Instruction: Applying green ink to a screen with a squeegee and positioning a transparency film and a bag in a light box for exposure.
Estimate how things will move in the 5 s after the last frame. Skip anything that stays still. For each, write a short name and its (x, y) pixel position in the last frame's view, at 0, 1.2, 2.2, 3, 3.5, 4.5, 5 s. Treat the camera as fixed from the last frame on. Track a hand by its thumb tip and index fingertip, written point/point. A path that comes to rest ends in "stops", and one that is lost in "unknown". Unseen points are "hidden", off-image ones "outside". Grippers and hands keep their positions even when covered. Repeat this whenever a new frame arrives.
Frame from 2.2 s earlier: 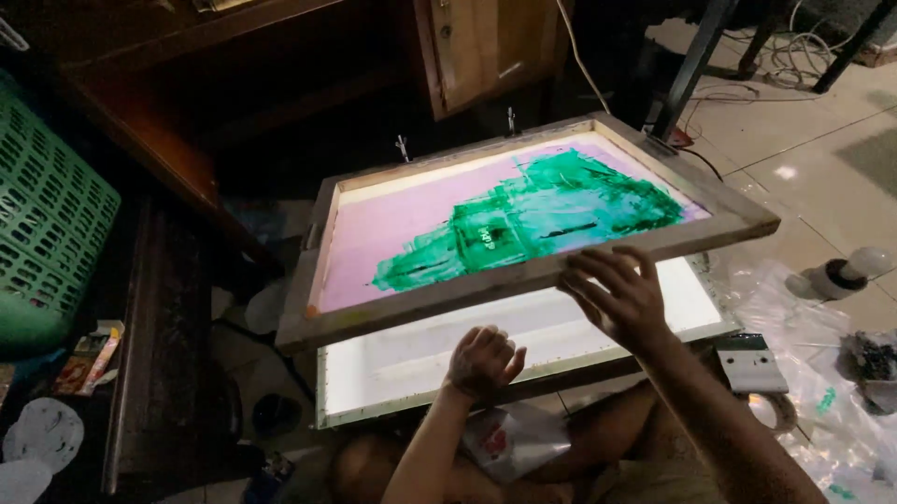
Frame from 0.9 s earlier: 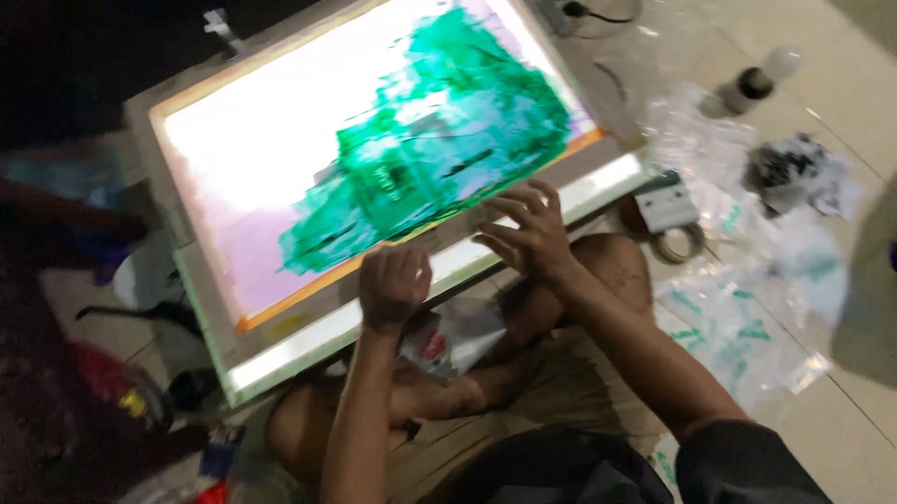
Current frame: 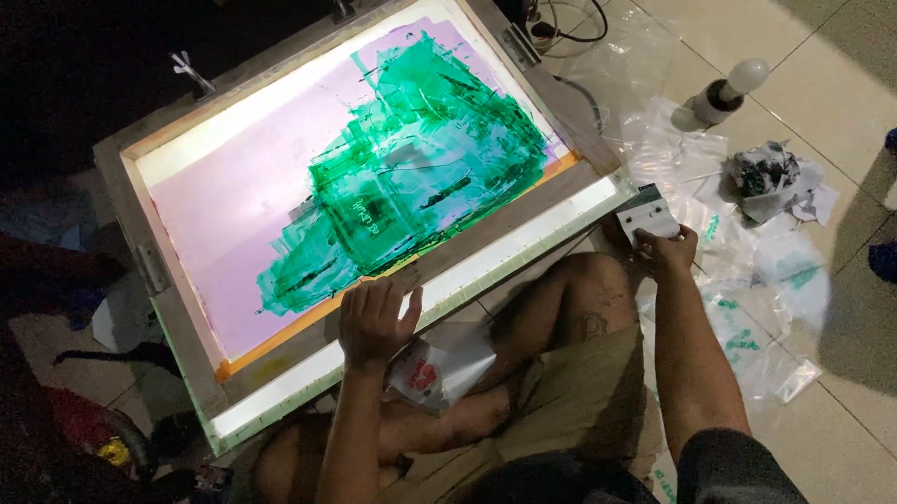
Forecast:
small metal squeegee: (646, 217) (485, 98) (439, 174) (384, 164) (367, 190) (346, 164) (363, 191)
right hand: (639, 228)/(676, 227) (498, 134)/(503, 93) (447, 179)/(444, 168) (390, 179)/(395, 160) (376, 191)/(383, 188) (355, 167)/(359, 162) (373, 199)/(384, 190)

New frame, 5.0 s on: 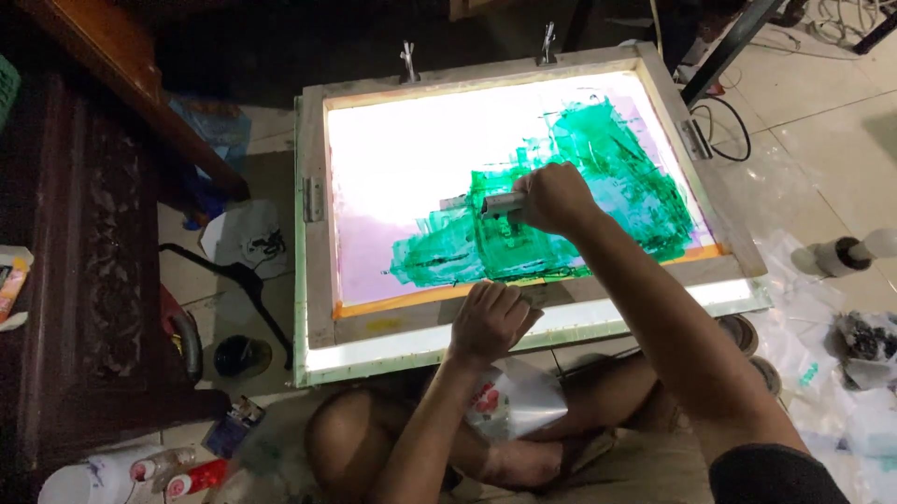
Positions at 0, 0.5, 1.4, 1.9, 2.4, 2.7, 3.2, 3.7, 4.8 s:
wooden screen printing frame with green ink: (512, 189) (512, 189) (512, 189) (512, 189) (512, 189) (512, 189) (512, 189) (524, 195) (563, 199)
small metal squeegee: (506, 204) (518, 246) (496, 175) (503, 224) (525, 264) (601, 230) (650, 246) (646, 256) (635, 286)
left hand: (535, 299)/(519, 309) (536, 305)/(519, 311) (538, 297)/(519, 306) (533, 302)/(515, 309) (533, 308)/(516, 314) (534, 311)/(519, 317) (532, 312)/(521, 314) (535, 317)/(526, 321) (558, 297)/(569, 290)
right hand: (515, 214)/(528, 210) (524, 251)/(535, 251) (507, 182)/(508, 173) (515, 232)/(520, 225) (535, 276)/(539, 262) (605, 247)/(620, 237) (663, 247)/(715, 238) (651, 271)/(699, 263) (670, 333)/(693, 294)

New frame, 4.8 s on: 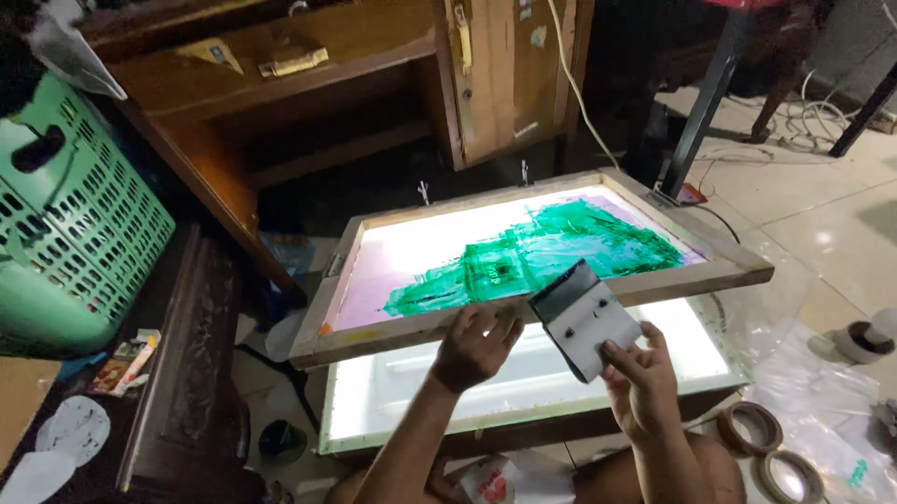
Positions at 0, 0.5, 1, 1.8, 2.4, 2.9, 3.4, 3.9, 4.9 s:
wooden screen printing frame with green ink: (516, 255) (503, 178) (475, 109) (462, 78) (461, 51) (451, 132) stops
small metal squeegee: (584, 319) (572, 340) (538, 329) (530, 338) (524, 340) (527, 335) (530, 344) (546, 359) (589, 359)
left hand: (512, 324)/(517, 316) (480, 180)/(490, 174) (459, 97)/(461, 69) (443, 63)/(442, 6) (429, 45)/outside (467, 106)/(463, 42) (492, 261)/(487, 231) (478, 319)/(478, 300) (545, 302)/(538, 300)
right hand: (614, 353)/(637, 324) (603, 366)/(621, 335) (563, 343)/(583, 324) (555, 358)/(569, 336) (549, 359)/(566, 337) (551, 345)/(569, 328) (557, 360)/(576, 334) (568, 374)/(592, 354) (622, 380)/(639, 356)

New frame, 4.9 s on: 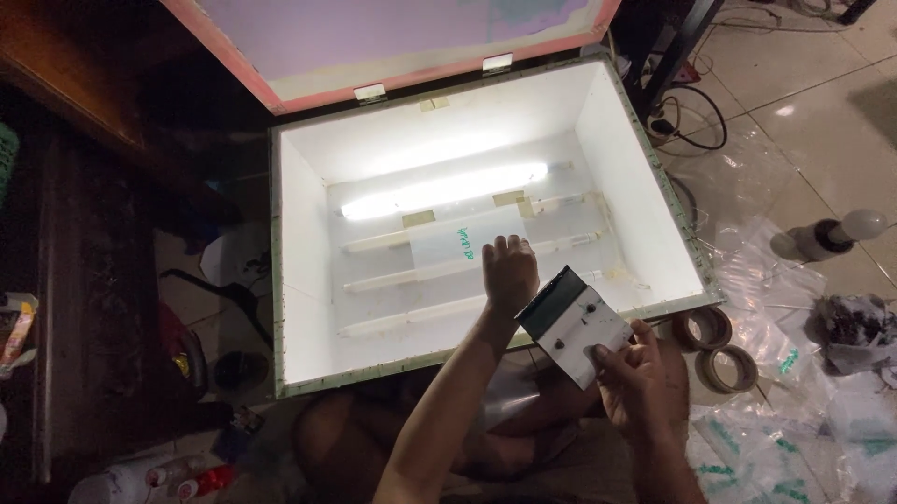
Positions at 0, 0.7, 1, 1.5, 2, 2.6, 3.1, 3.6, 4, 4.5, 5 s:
small metal squeegee: (573, 326) (571, 325) (559, 328) (558, 335) (556, 334) (556, 334) (551, 340) (731, 336) (759, 334) (719, 314) (712, 314)
clear plastic bag with green lettering: (465, 242) (462, 265) (460, 284) (456, 287) (457, 290) (462, 303) stops
left hand: (527, 254)/(520, 250) (494, 316)/(492, 306) (478, 347)/(478, 335) (482, 366)/(478, 332) (481, 358)/(478, 344) (478, 387)/(471, 382) (469, 368)/(469, 361) (472, 364)/(477, 358) stops
right hand: (609, 355)/(627, 322) (603, 356)/(624, 319) (591, 357)/(614, 325) (588, 362)/(606, 331) (588, 361)/(607, 333) (587, 362)/(604, 333) (582, 369)/(606, 342) (752, 374)/(784, 366) (770, 358)/(791, 357) (730, 330)/(737, 329) (719, 329)/(736, 335)

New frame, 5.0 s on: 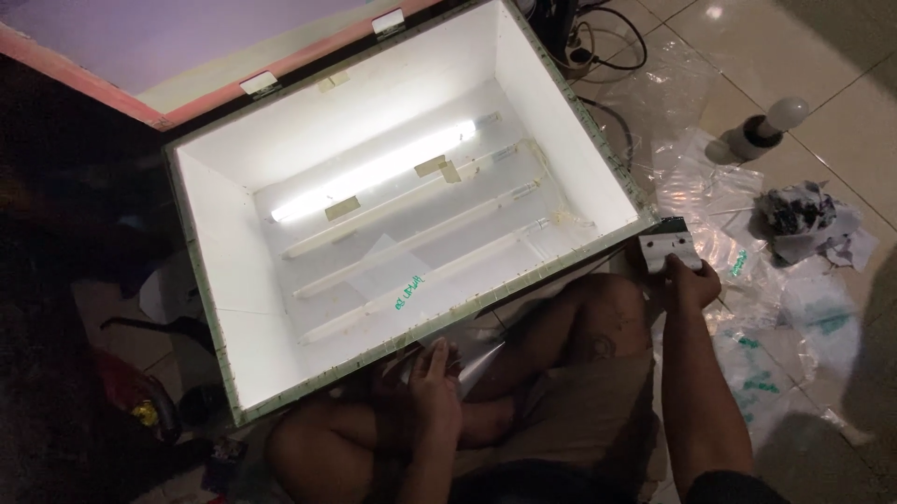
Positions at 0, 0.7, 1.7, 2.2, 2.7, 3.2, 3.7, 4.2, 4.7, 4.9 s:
clear plastic bag with green lettering: (406, 291) (430, 291) (428, 285) (376, 264) (329, 266) (313, 296) (294, 426) (270, 500) outside outside
left hand: (440, 349)/(441, 342) (441, 357)/(439, 349) (436, 353)/(433, 348) (386, 327)/(384, 329) (359, 316)/(355, 322) (342, 351)/(339, 361) (296, 503)/(303, 489) outside outside outside
right hand: (675, 258)/(694, 260) (564, 289)/(564, 279) (431, 237)/(437, 233) (370, 205)/(375, 192) (302, 207)/(303, 189) (284, 237)/(286, 227) (266, 373)/(258, 372) (217, 465)/(211, 466) (275, 491)/(268, 492) (292, 481)/(285, 486)

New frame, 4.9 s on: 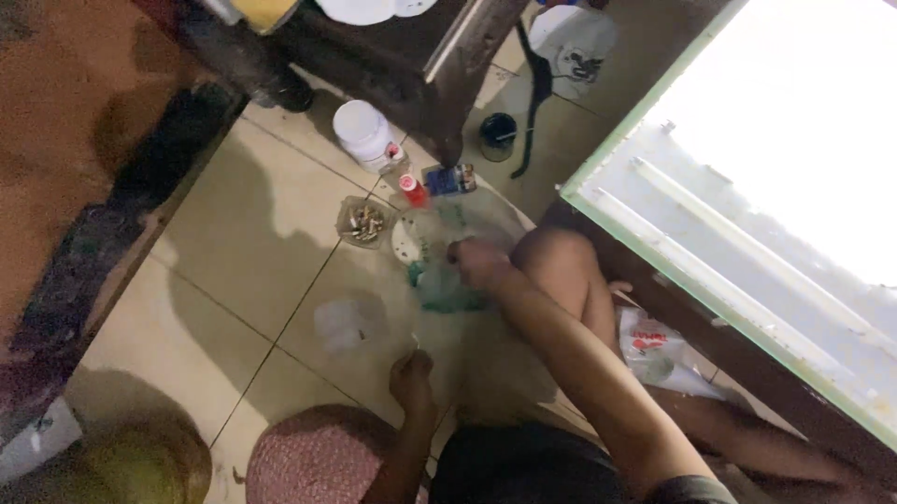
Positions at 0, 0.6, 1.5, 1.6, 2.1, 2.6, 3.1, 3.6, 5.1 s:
clear plastic bag with green lettering: (435, 301) (336, 325) hidden hidden hidden hidden hidden hidden hidden
blank clear plastic bag: hidden hidden (716, 383) (697, 381) (666, 374) (785, 459) outside (894, 352) (860, 428)
left hand: (418, 355)/(423, 355) (411, 361)/(389, 358) (724, 422)/(736, 416) (679, 413)/(703, 400) (652, 408)/(660, 410) (788, 435)/(807, 432) outside outside outside
right hand: (467, 270)/(455, 263) (495, 317)/(479, 298) (739, 429)/(741, 414) (731, 430)/(734, 414) (686, 418)/(696, 396) (801, 440)/(768, 402) outside outside (833, 451)/outside

